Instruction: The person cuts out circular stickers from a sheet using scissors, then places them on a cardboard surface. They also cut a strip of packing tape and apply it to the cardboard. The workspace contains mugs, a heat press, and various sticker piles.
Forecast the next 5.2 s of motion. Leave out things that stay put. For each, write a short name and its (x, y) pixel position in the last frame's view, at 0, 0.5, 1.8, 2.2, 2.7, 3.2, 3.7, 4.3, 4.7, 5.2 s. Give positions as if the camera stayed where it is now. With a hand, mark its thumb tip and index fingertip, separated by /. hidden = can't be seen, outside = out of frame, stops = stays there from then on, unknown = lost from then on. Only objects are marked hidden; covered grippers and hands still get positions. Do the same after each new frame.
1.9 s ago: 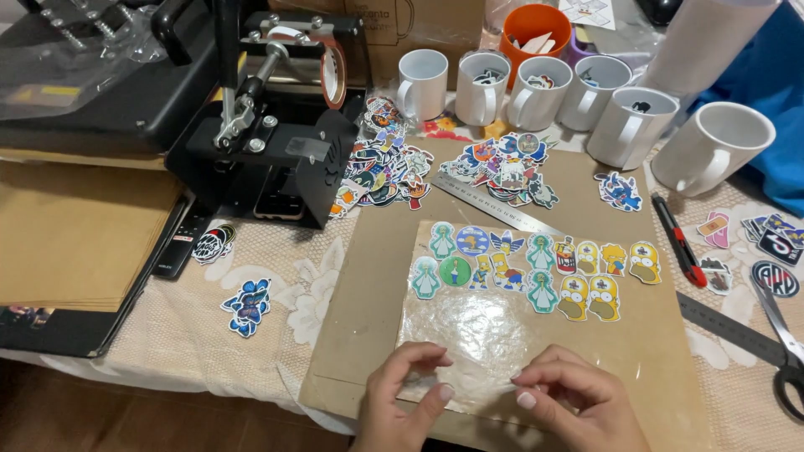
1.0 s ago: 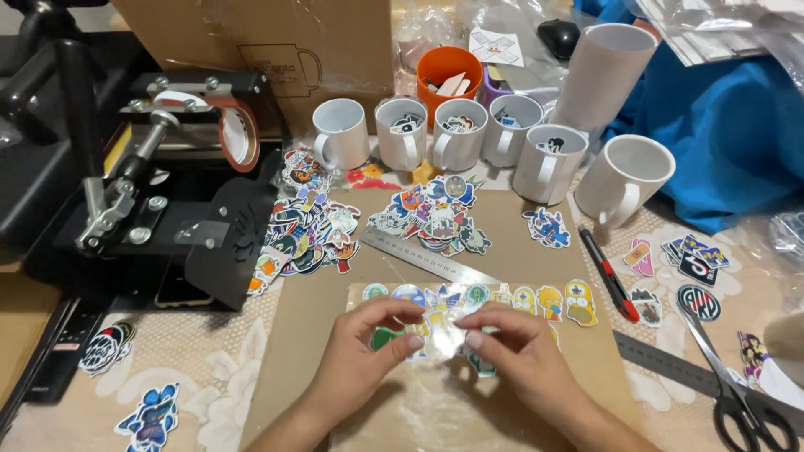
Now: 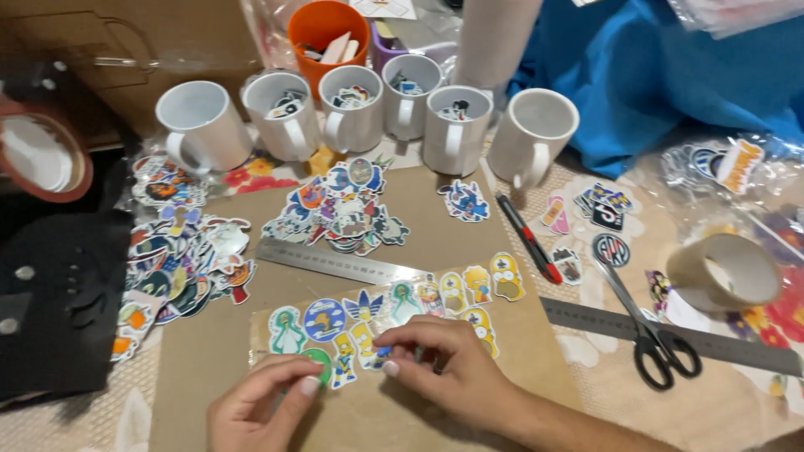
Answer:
Hello Kitty sticker: (685, 310) (685, 310) (677, 291) (676, 288) (732, 288) (661, 336) (635, 272) hidden hidden hidden
clear tape piece: (349, 360) hidden hidden hidden hidden hidden (247, 344) hidden hidden hidden
left hand: (316, 378)/(321, 368) (267, 347)/(275, 321) (267, 350)/(268, 320) (274, 344)/(273, 314) (278, 344)/(275, 316) (294, 345)/(289, 313) (232, 355)/(237, 332) outside outside outside
right hand: (387, 363)/(375, 348) (749, 211)/(750, 213) (701, 314)/(683, 279) (670, 307)/(687, 288) (741, 278)/(747, 281) (678, 366)/(669, 363) (625, 260)/(612, 241) (295, 426)/(277, 427) outside outside

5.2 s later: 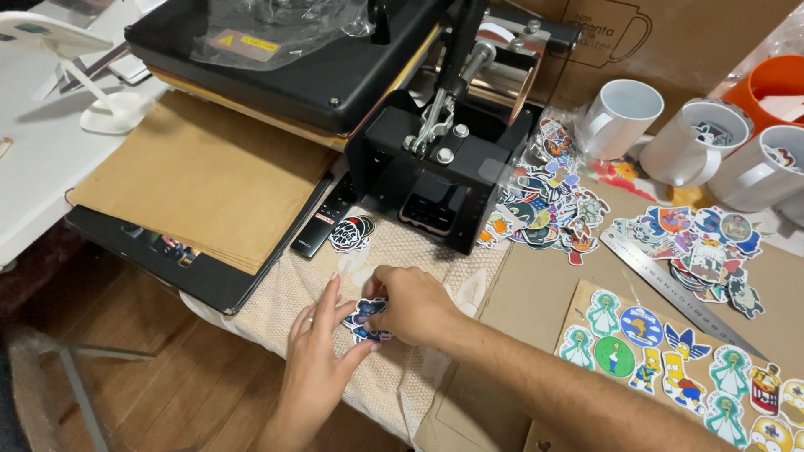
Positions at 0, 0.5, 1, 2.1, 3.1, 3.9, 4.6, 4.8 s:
stack of blue butterfly stickers: (366, 320) (383, 308) stops
stack of round stickers: (350, 232) (350, 232) (369, 228) (685, 431) outside stops
clear tape piece: hidden hidden hidden (687, 365) (537, 302) (654, 289) hidden hidden
clear tape strip: (495, 172) (495, 172) (495, 172) (495, 172) (495, 172) (495, 172) (472, 169) (475, 170)
left hand: (381, 350)/(335, 275) (354, 279)/(336, 223) (375, 286)/(335, 224) (665, 381)/(687, 354) (516, 326)/(526, 299) (629, 329)/(649, 285) (507, 294)/(444, 263) (508, 295)/(445, 265)
right hand: (366, 329)/(369, 303) (379, 239)/(387, 227) (364, 231)/(377, 243) (688, 434)/(706, 401) (796, 442)/(800, 423) outside (483, 172)/(504, 189) (490, 173)/(502, 182)

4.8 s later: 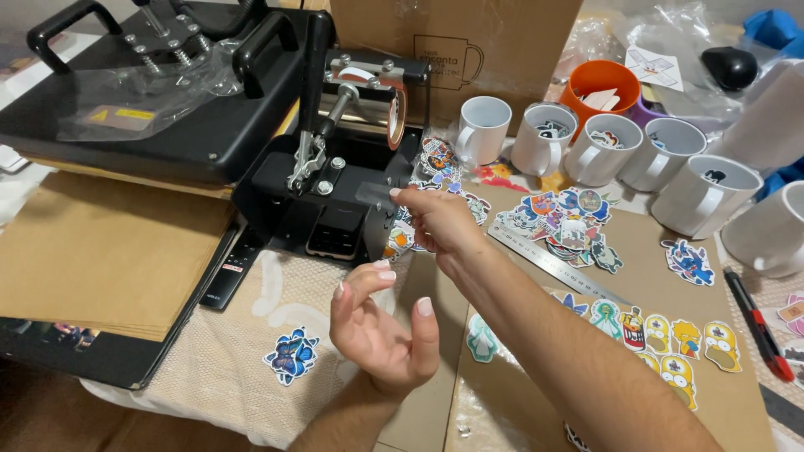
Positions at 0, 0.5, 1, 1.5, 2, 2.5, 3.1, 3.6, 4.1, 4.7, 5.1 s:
clear tape strip: (374, 195) (531, 293) (666, 331) (684, 336) (631, 330) (630, 330) (723, 381) (754, 409) (751, 407) (739, 403) (706, 405)
left hand: (417, 304)/(342, 289) (472, 269)/(462, 228) (608, 316)/(579, 237) (610, 316)/(578, 244) (589, 323)/(554, 245) (592, 327)/(556, 252) (674, 372)/(623, 288) (702, 399)/(643, 306) (696, 394)/(642, 305) (691, 391)/(636, 307) (656, 400)/(592, 304)
right hand: (394, 194)/(406, 201) (553, 296)/(547, 307) (675, 335)/(652, 344) (758, 342)/(731, 317) outside outside outside outside outside outside outside/(659, 445)

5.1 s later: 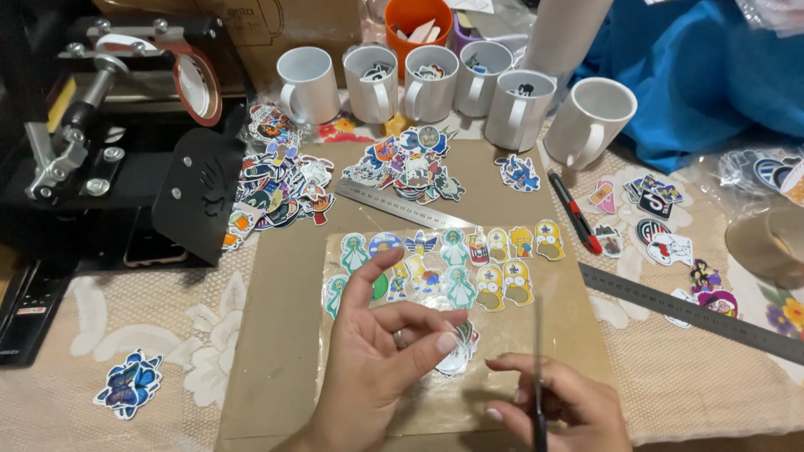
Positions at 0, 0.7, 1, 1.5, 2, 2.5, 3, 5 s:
black-handled scissors: (539, 389) (466, 338) (476, 335) (521, 343) (520, 345) (518, 354) (518, 356) (568, 415)
round black-and-white lettered sticker: hidden (449, 349) (449, 343) (456, 354) (457, 354) (454, 358) (451, 373) (387, 393)
clear tape strip: (460, 336) (408, 385) (411, 389) hidden hidden hidden hidden (464, 339)
left hand: (449, 337)/(402, 256) (402, 383)/(371, 311) (404, 386)/(371, 310) (450, 376)/(405, 288) (452, 358)/(384, 275) (454, 361)/(382, 280) (446, 366)/(400, 278) (454, 339)/(409, 261)
right hand: (486, 407)/(495, 365) (456, 376)/(476, 361) (461, 362)/(480, 360) (480, 350)/(502, 346) (474, 350)/(497, 348) (474, 358)/(501, 360) (468, 364)/(498, 363) (509, 449)/(518, 440)

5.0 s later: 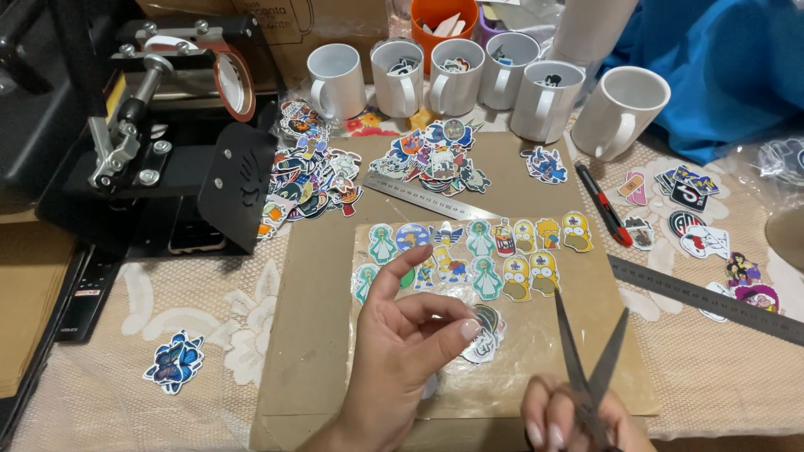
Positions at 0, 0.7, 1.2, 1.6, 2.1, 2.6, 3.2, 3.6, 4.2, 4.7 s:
black-handled scissors: (589, 404) (523, 387) (523, 388) (525, 393) (502, 354) (497, 334) (486, 332) (474, 324) (524, 334) (532, 337)
round black-and-red sticker: hidden hidden hidden hidden (466, 340) (468, 334) (463, 330) (459, 330) (468, 359) (479, 359)
clear tape strip: (485, 326) (508, 331) (509, 331) (509, 329) hidden hidden hidden hidden hidden hidden
left hand: (475, 326)/(430, 252) (500, 330)/(454, 251) (500, 328)/(456, 253) (499, 326)/(457, 254) (445, 359)/(377, 284) (418, 376)/(351, 312) (429, 384)/(355, 335) (418, 372)/(358, 356) (466, 413)/(467, 375) (485, 413)/(517, 432)
right hand: (529, 437)/(538, 430) (471, 435)/(498, 405) (472, 436)/(499, 405) (473, 429)/(506, 412) (479, 372)/(484, 346) (474, 354)/(495, 350) (472, 354)/(482, 334) (479, 347)/(485, 344) (483, 340)/(505, 339) (490, 343)/(515, 341)

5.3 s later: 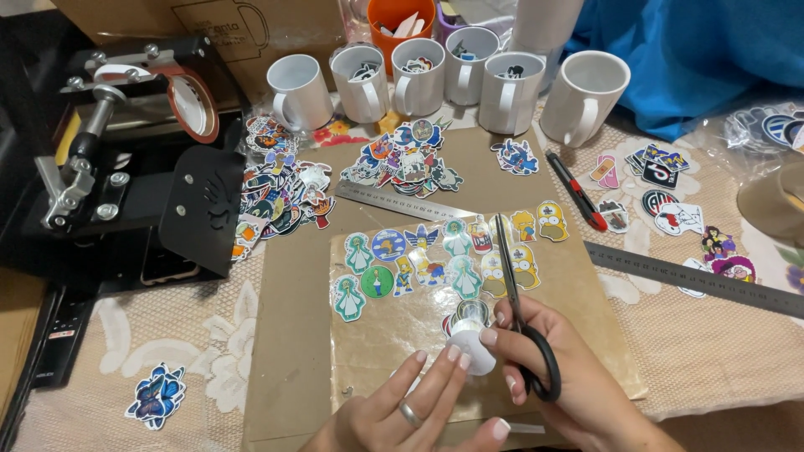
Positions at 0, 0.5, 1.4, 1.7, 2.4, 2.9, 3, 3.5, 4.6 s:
black-handled scissors: (518, 324) (521, 331) (527, 327) (535, 324) (533, 363) (513, 404) (514, 404) (520, 400) (495, 380)
round black-and-red sticker: (471, 352) (465, 359) (474, 350) (477, 346) (410, 366) hidden hidden hidden hidden
clear tape strip: hidden hidden hidden hidden hidden (449, 343) (457, 349) (466, 344) (459, 303)
left hand: (489, 428)/(502, 418) (460, 401)/(467, 375) (490, 407)/(521, 429) (462, 412)/(434, 353) (408, 363)/(374, 284) (440, 344)/(417, 256) (451, 350)/(431, 258) (460, 336)/(430, 251) (445, 301)/(405, 245)
right hand: (481, 332)/(500, 329) (479, 346)/(501, 339) (485, 346)/(505, 321) (492, 341)/(516, 323) (486, 391)/(503, 366) outside/(502, 417) outside/(501, 415) (512, 447)/(505, 402) (450, 425)/(474, 389)

